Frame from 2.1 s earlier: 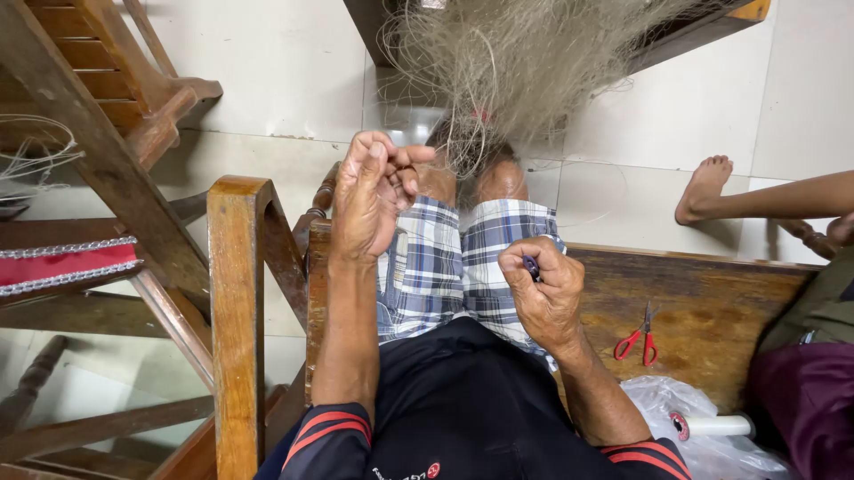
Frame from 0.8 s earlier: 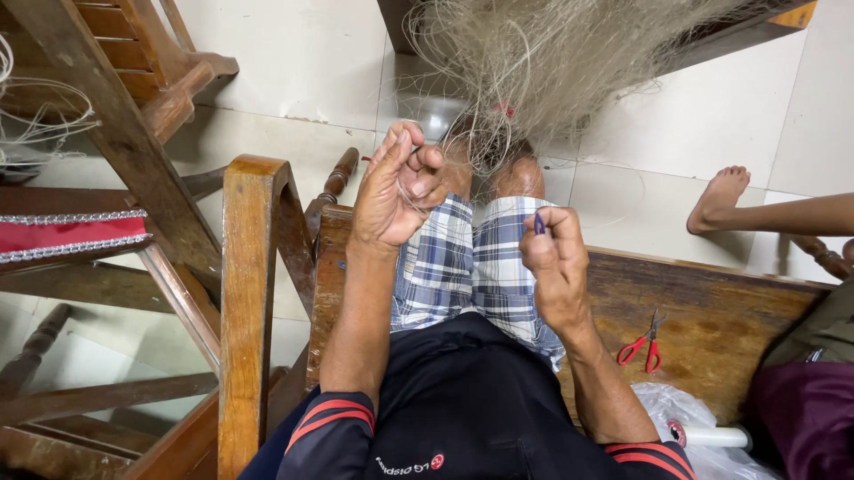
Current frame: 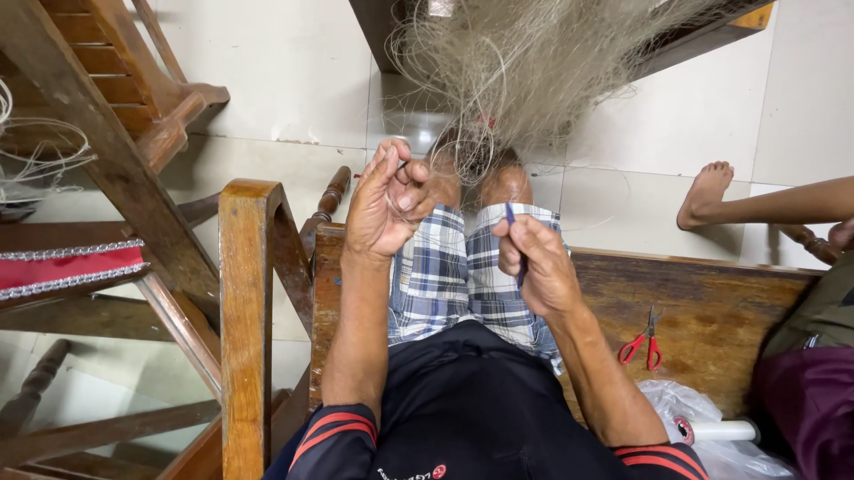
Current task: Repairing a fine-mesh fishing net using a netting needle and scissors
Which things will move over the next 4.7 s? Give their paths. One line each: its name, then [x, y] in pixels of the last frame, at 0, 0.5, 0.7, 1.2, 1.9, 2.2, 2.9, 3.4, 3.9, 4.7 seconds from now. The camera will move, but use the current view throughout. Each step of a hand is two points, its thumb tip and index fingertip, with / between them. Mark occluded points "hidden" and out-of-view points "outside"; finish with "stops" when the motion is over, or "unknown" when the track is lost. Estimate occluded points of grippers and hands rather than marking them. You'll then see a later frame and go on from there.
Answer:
blue netting needle: [514, 233] [559, 345] [591, 385] [663, 309] [464, 213] [459, 211] [476, 200] [489, 187] [507, 191] [577, 190]
right hand: [518, 226]/[499, 229] [553, 344]/[550, 329] [587, 378]/[575, 360] [653, 319]/[626, 299] [471, 213]/[461, 208] [464, 213]/[456, 208] [484, 202]/[479, 192] [492, 195]/[505, 166] [509, 194]/[492, 181] [599, 188]/[582, 174]

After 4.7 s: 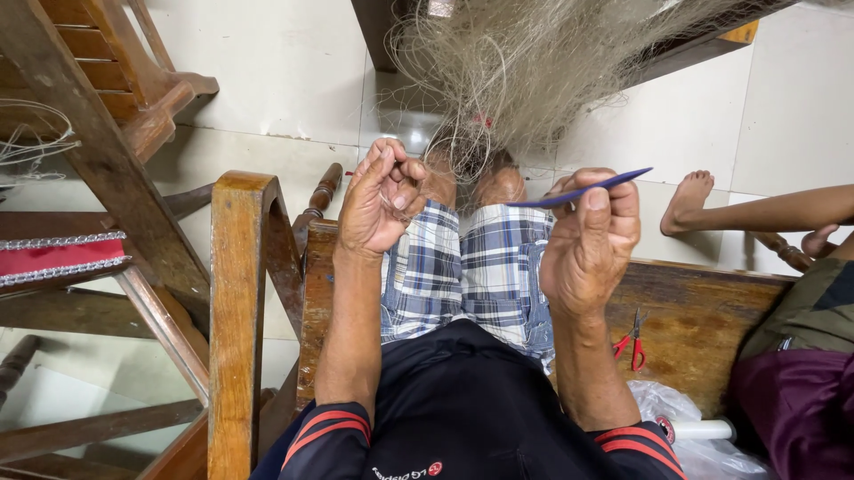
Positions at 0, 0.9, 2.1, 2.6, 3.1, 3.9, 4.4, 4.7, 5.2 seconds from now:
blue netting needle: [582, 191] [623, 215] [572, 215] [571, 213] [582, 222] [576, 220] [571, 220] [570, 221] [578, 224]
left hand: [390, 151]/[397, 154] [393, 151]/[399, 148] [406, 142]/[413, 136] [404, 137]/[407, 134] [405, 140]/[408, 135] [417, 163]/[423, 156] [399, 158]/[414, 144] [388, 161]/[406, 142] [425, 170]/[430, 162]
right hand: [603, 189]/[586, 176] [637, 217]/[616, 214] [573, 219]/[554, 219] [572, 217]/[554, 217] [582, 227]/[563, 226] [572, 229]/[554, 229] [567, 230]/[548, 231] [566, 231]/[548, 232] [573, 234]/[555, 235]

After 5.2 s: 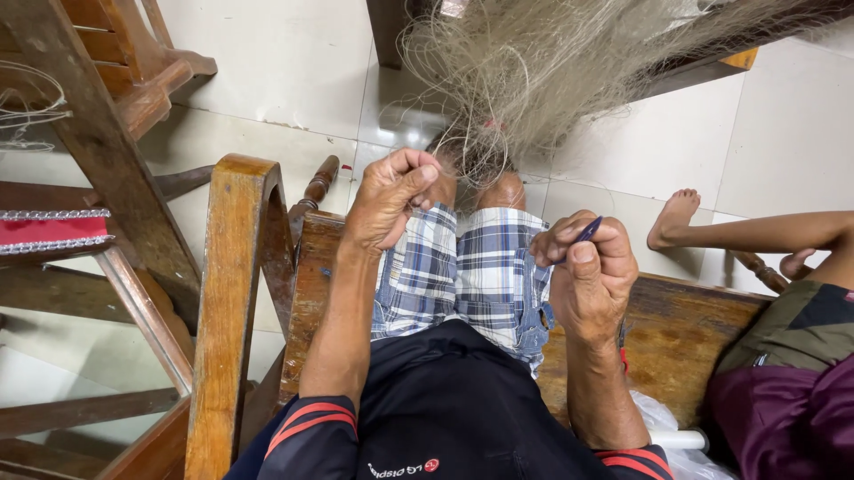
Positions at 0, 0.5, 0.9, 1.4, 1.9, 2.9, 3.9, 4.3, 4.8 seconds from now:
blue netting needle: [587, 232] [595, 235] [624, 231] [619, 240] [606, 243] [574, 250] [587, 256] stops
fine-mesh fishing net: [534, 73] [530, 70] [533, 67] [531, 66] [530, 62] stops
left hand: [434, 169]/[438, 161] [396, 143]/[398, 141] [392, 138]/[394, 137] [394, 139]/[398, 137] [431, 161]/[433, 150] [437, 151]/[442, 149] [455, 177]/[451, 167] [451, 171]/[448, 164] [457, 180]/[453, 171]
right hand: [582, 242]/[564, 241] [596, 243]/[579, 239] [627, 238]/[609, 234] [618, 247]/[601, 243] [604, 254]/[588, 247] [570, 262]/[553, 255] [580, 268]/[563, 260] stops

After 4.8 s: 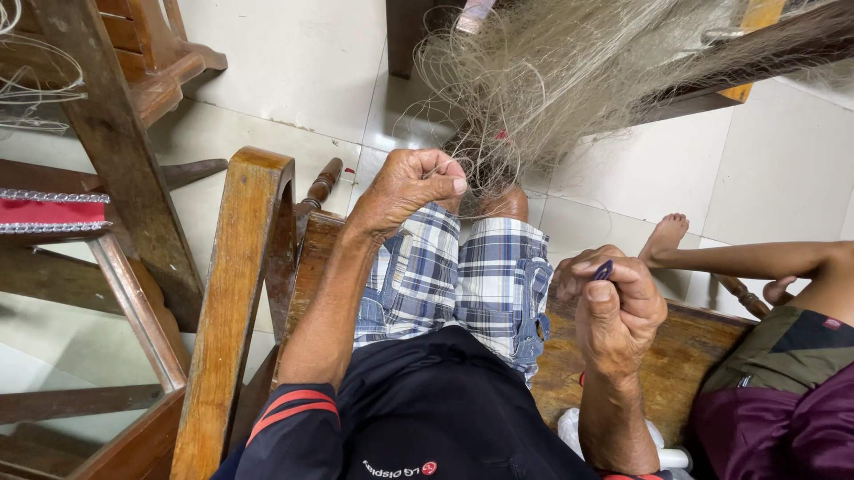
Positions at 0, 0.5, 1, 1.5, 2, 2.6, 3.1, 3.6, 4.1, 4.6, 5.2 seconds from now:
blue netting needle: [600, 272] [589, 276] [515, 191] [481, 163] [479, 166] [487, 173] [480, 174] [471, 179] [542, 247] [548, 251] [488, 270]
fine-mesh fishing net: [547, 76] [546, 76] [547, 74] [548, 58] [548, 58] [550, 59] [552, 64] [557, 67] stops
left hand: [473, 188]/[468, 180] [470, 183]/[464, 179] [455, 180]/[455, 175] [465, 183]/[464, 177] [455, 175]/[449, 184] [458, 177]/[452, 185] [468, 174]/[466, 173] [486, 183]/[484, 170] [478, 173]/[470, 177] [478, 176]/[473, 177] [466, 195]/[461, 194]
right hand: [596, 282]/[578, 274] [586, 286]/[570, 277] [524, 189]/[525, 182] [499, 145]/[494, 150] [508, 137]/[493, 150] [509, 145]/[499, 159] [497, 165]/[496, 161] [483, 198]/[466, 160] [530, 253]/[531, 239] [542, 257]/[527, 250] [468, 267]/[455, 260]

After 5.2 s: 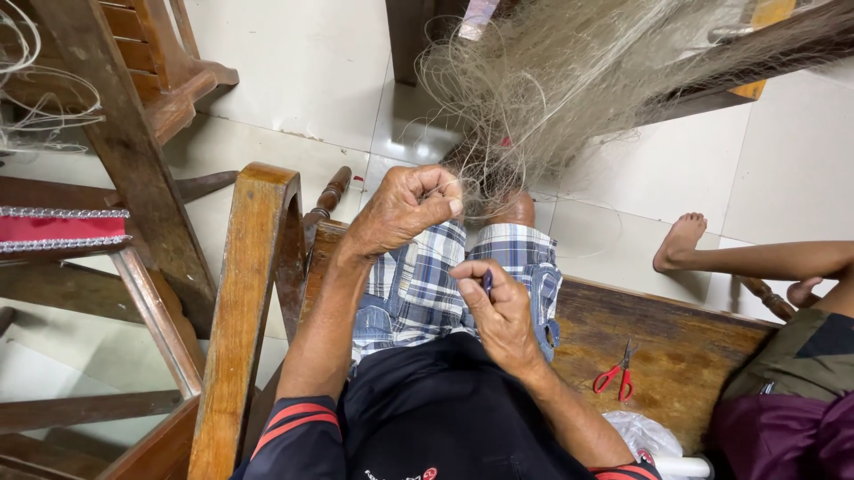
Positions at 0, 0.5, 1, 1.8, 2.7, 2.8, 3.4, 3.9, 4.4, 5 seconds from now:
blue netting needle: [487, 281] [536, 294] [522, 308] [534, 325] [514, 315] [498, 318] [478, 300] [581, 225] [498, 190] [613, 214]
left hand: [463, 207]/[458, 206] [469, 212]/[466, 210] [474, 218]/[469, 214] [477, 224]/[466, 230] [475, 229]/[475, 226] [477, 227]/[474, 225] [474, 219]/[472, 215] [455, 204]/[453, 201] [455, 200]/[453, 197] [446, 193]/[442, 202]
right hand: [467, 279]/[455, 271] [501, 290]/[494, 299] [489, 302]/[485, 315] [501, 313]/[501, 329] [491, 303]/[486, 312] [475, 304]/[472, 320] [458, 286]/[454, 298] [571, 234]/[562, 214] [518, 183]/[512, 181] [617, 222]/[599, 205]

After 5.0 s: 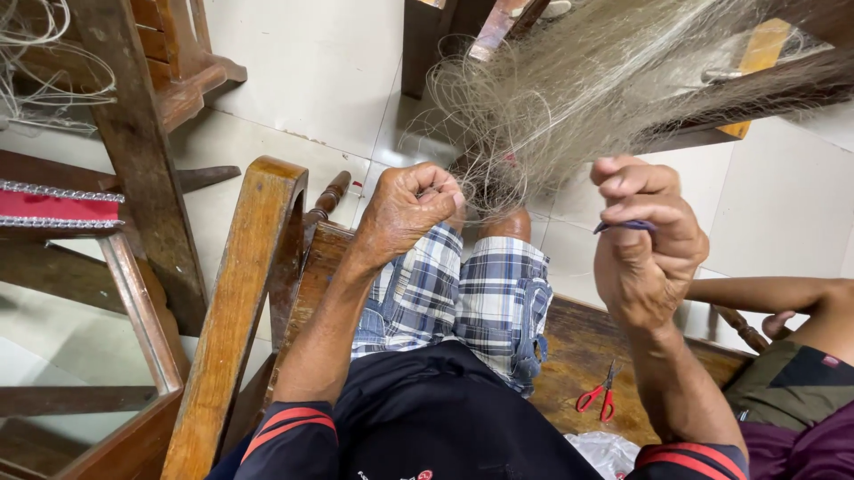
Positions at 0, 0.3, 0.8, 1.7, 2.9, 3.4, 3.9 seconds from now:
blue netting needle: [624, 225] [587, 192] [492, 188] [492, 195] [481, 203] [492, 221] [541, 332]
fine-mesh fishing net: [567, 93] [563, 92] [555, 89] [558, 86] [566, 91] [578, 98] [582, 104]
left hand: [458, 199]/[454, 208] [458, 197]/[452, 205] [463, 208]/[460, 207] [465, 211]/[464, 211] [490, 194]/[488, 193] [501, 202]/[500, 203] [497, 206]/[493, 200]
right hand: [629, 233]/[611, 217] [580, 207]/[566, 193] [509, 184]/[513, 188] [506, 176]/[524, 184] [489, 204]/[491, 197] [486, 214]/[493, 205] [523, 318]/[519, 307]

